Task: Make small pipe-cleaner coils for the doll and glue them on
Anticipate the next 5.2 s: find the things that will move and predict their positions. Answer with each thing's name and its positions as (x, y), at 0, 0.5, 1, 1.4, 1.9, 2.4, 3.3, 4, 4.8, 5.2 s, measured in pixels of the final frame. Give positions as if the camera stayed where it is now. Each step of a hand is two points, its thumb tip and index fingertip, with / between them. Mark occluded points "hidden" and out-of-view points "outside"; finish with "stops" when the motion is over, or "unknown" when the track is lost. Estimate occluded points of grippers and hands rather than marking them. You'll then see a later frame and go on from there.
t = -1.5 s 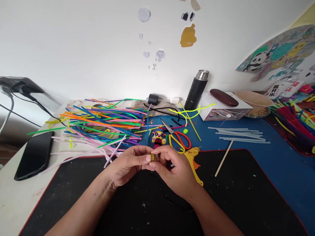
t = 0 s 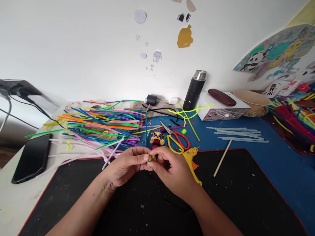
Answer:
small yellow-green pipe-cleaner coil: (151, 158) (151, 160) (152, 163) (155, 157) (155, 155) (153, 151) (152, 156) stops
left hand: (151, 156)/(153, 156) (151, 158)/(155, 156) (154, 159)/(156, 163) (158, 162)/(153, 159) (157, 157)/(153, 158) (155, 152)/(150, 155) (152, 155)/(154, 147) (154, 161)/(153, 153) (156, 160)/(154, 154) (156, 161)/(153, 156)
right hand: (150, 163)/(149, 159) (155, 155)/(151, 153) (151, 157)/(151, 160) (156, 151)/(157, 155) (156, 150)/(157, 155) (159, 148)/(157, 152) (153, 153)/(154, 158) (155, 152)/(155, 156) (154, 154)/(154, 158) (154, 154)/(155, 159)

